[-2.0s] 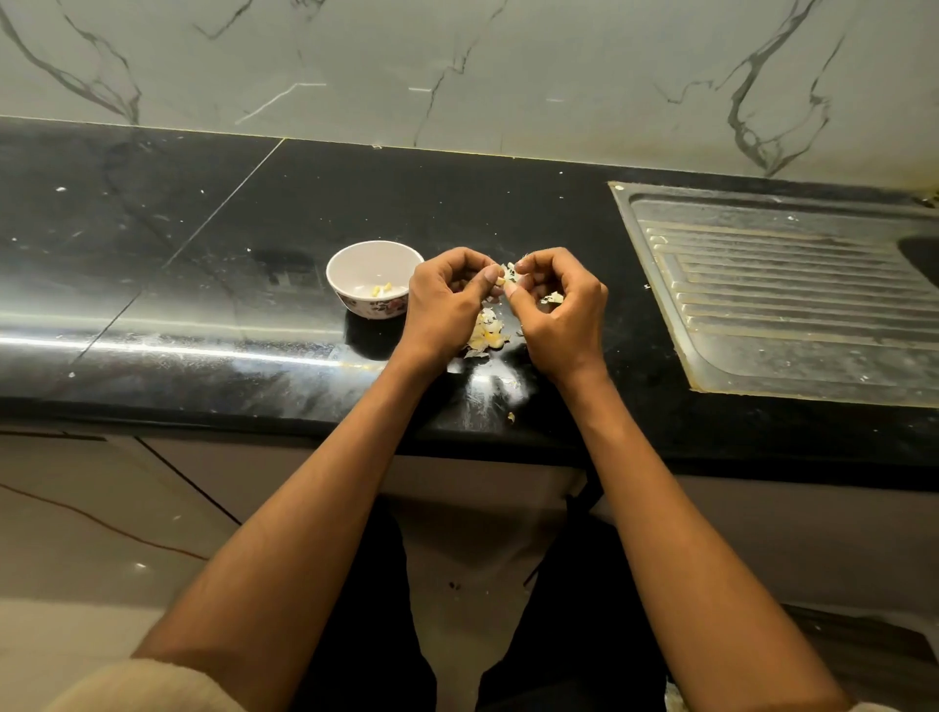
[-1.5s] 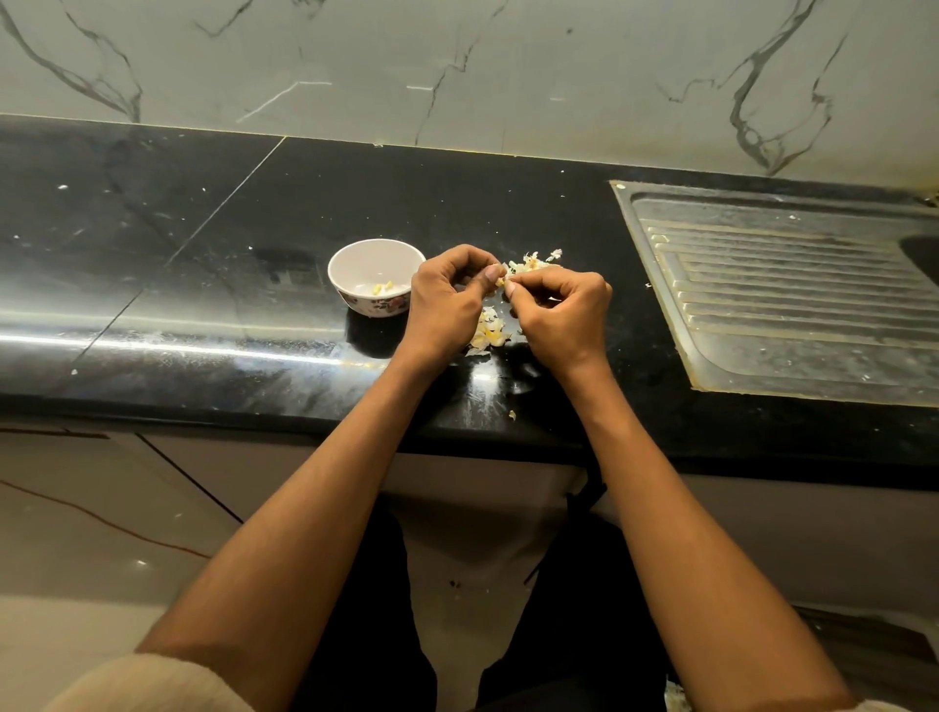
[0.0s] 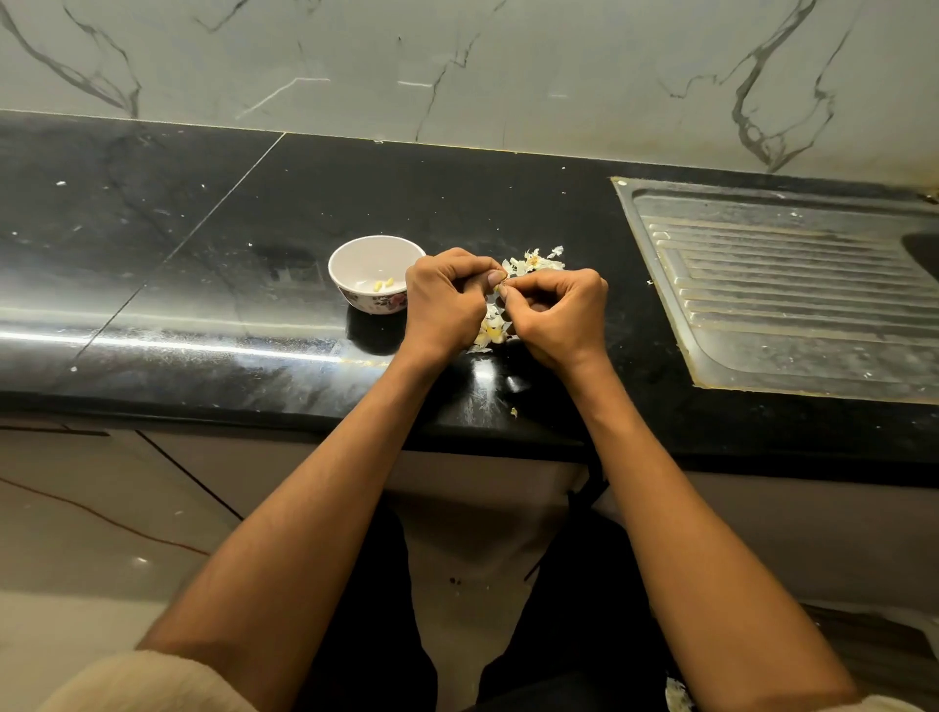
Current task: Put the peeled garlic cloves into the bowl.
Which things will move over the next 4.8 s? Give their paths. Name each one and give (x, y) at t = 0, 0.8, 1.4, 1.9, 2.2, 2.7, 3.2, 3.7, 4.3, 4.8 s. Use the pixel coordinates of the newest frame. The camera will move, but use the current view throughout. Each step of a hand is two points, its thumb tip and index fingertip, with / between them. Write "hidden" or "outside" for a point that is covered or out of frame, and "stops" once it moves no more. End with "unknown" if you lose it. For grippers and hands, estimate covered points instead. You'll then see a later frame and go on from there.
small garlic clove: (499, 286) (504, 286) (510, 280) (503, 277) (510, 274) (518, 275) (514, 280) stops
left hand: (488, 278)/(499, 274) (489, 281)/(501, 277) (501, 276)/(507, 278) (495, 268)/(502, 266) (501, 277)/(502, 270) (513, 282)/(511, 270) (505, 287)/(508, 279) (493, 290)/(501, 278) (499, 289)/(501, 277) (494, 296)/(499, 279)
right hand: (508, 289)/(502, 288) (509, 292)/(502, 289) (518, 281)/(512, 284) (507, 287)/(505, 289) (518, 281)/(512, 285) (526, 279)/(517, 280) (522, 284)/(514, 287) stops

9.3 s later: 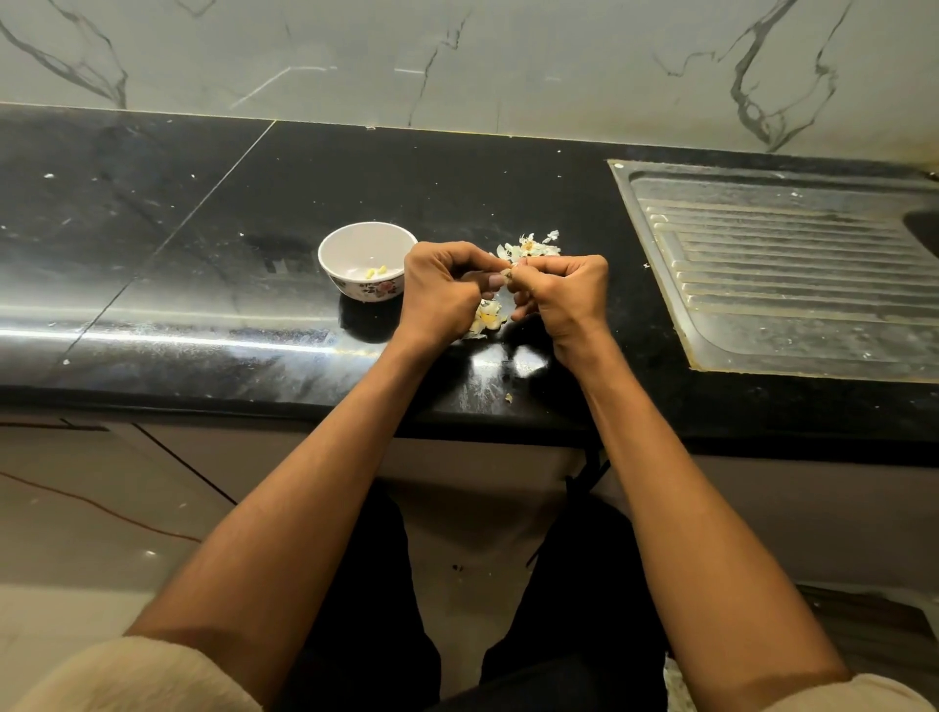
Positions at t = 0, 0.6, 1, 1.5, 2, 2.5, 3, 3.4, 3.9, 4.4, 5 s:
left hand: (492, 281)/(499, 269) (499, 276)/(504, 259) (505, 274)/(508, 257) (501, 272)/(504, 258) (499, 271)/(497, 263) (505, 274)/(503, 268) (499, 261)/(494, 266) (507, 269)/(506, 270) (510, 266)/(499, 264) (513, 285)/(504, 271) (509, 281)/(495, 269)
right hand: (508, 278)/(504, 284) (517, 278)/(510, 282) (520, 273)/(508, 275) (517, 269)/(508, 271) (509, 267)/(507, 268) (507, 273)/(506, 273) (509, 268)/(508, 274) (509, 271)/(509, 274) (530, 263)/(521, 262) (534, 264)/(532, 268) (509, 253)/(516, 266)

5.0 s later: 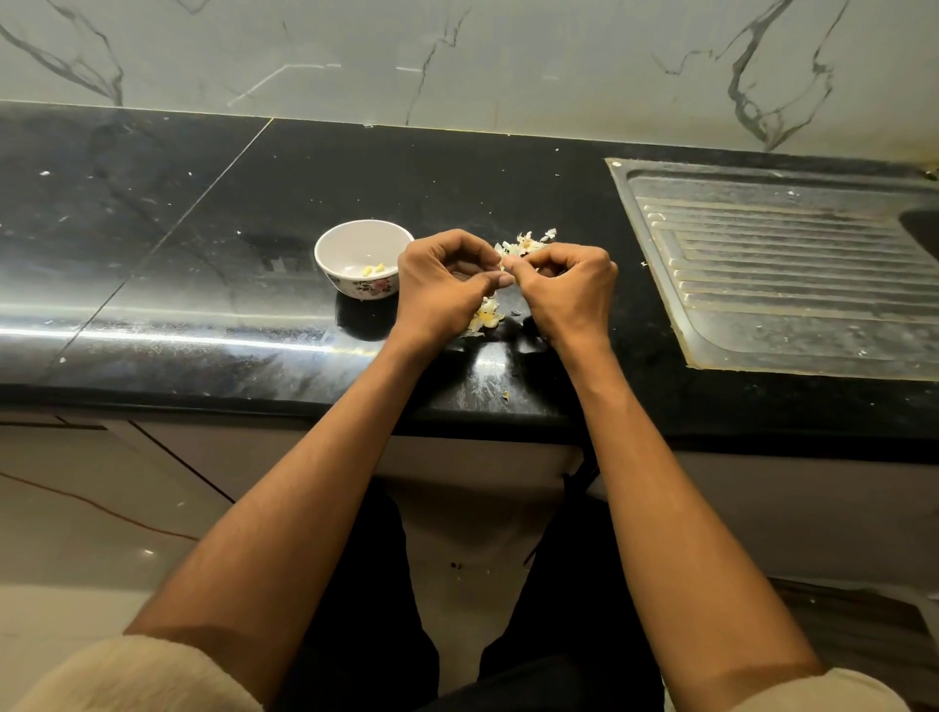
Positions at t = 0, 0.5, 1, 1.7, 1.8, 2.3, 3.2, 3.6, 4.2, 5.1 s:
left hand: (507, 279)/(493, 267) (503, 265)/(488, 263) (500, 262)/(488, 260) (493, 265)/(498, 254) (493, 265)/(497, 253) (493, 265)/(497, 256) (494, 272)/(497, 266) (498, 271)/(497, 260) (498, 270)/(498, 256) (489, 260)/(496, 256)
right hand: (506, 251)/(513, 264) (508, 266)/(506, 263) (499, 276)/(498, 273) (512, 262)/(514, 262) (509, 266)/(510, 264) (509, 266)/(503, 265) (511, 269)/(505, 269) (512, 266)/(506, 270) (517, 264)/(512, 265) (520, 266)/(513, 268)

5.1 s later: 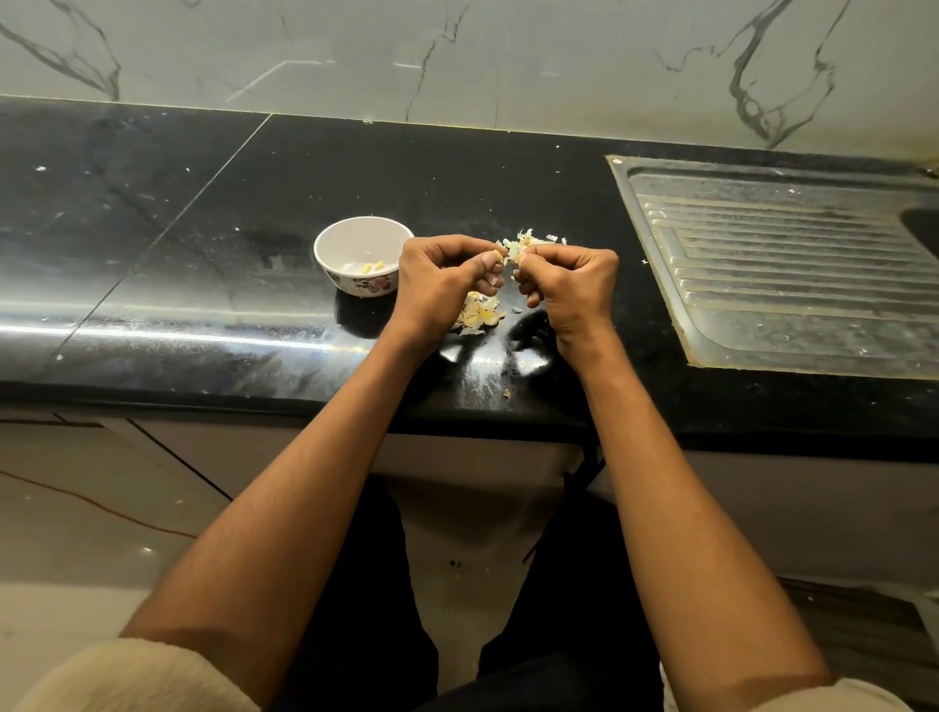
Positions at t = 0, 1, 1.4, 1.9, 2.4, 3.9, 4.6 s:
small garlic clove: (503, 255) (504, 261) (508, 262) (503, 257) (507, 262) (498, 267) (502, 277)
left hand: (490, 258)/(497, 253) (492, 266)/(500, 259) (496, 268)/(507, 261) (500, 261)/(500, 264) (504, 268)/(498, 271) (489, 272)/(487, 272) (488, 282)/(497, 278)
right hand: (520, 263)/(514, 265) (509, 268)/(505, 267) (513, 268)/(506, 269) (538, 246)/(534, 274) (528, 259)/(526, 268) (508, 270)/(504, 270) (515, 281)/(516, 292)

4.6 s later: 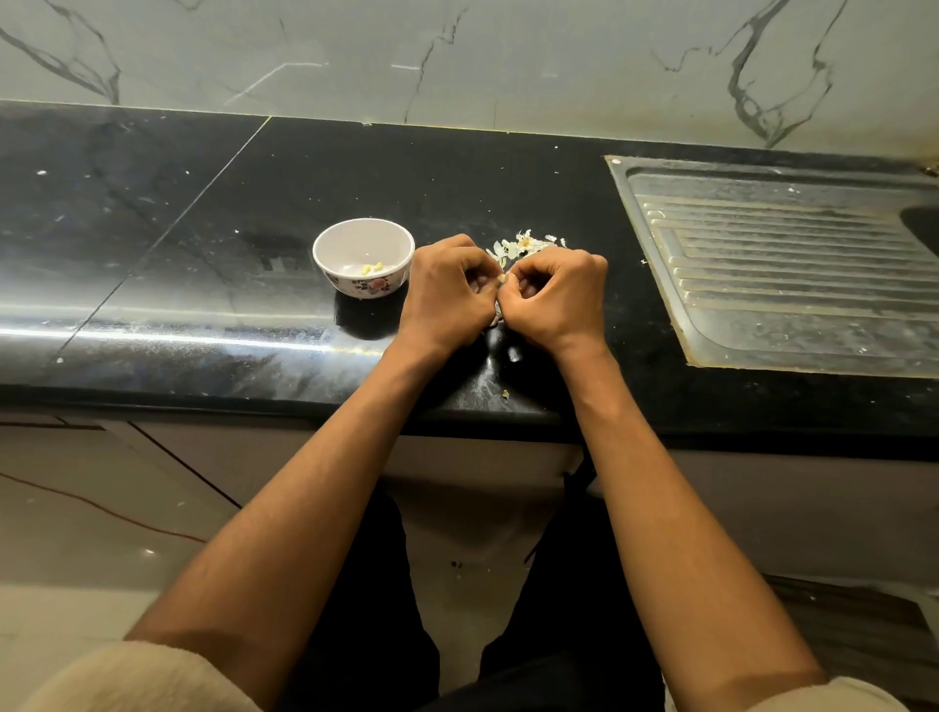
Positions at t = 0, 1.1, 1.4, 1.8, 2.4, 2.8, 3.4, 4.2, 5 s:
small garlic clove: (500, 277) (497, 250) (499, 251) (501, 256) (504, 256) (507, 262) (502, 260) stops
left hand: (486, 283)/(495, 279) (492, 259)/(499, 257) (495, 260)/(500, 262) (499, 264)/(497, 269) (496, 265)/(498, 266) (498, 269)/(502, 270) (489, 262)/(496, 258) (495, 269)/(499, 263) (489, 265)/(492, 263)
right hand: (514, 281)/(514, 292) (527, 261)/(520, 268) (527, 264)/(524, 270) (526, 267)/(523, 257) (512, 256)/(508, 255) (518, 263)/(506, 256) (508, 265)/(506, 266) (509, 266)/(507, 271) (515, 266)/(518, 269)

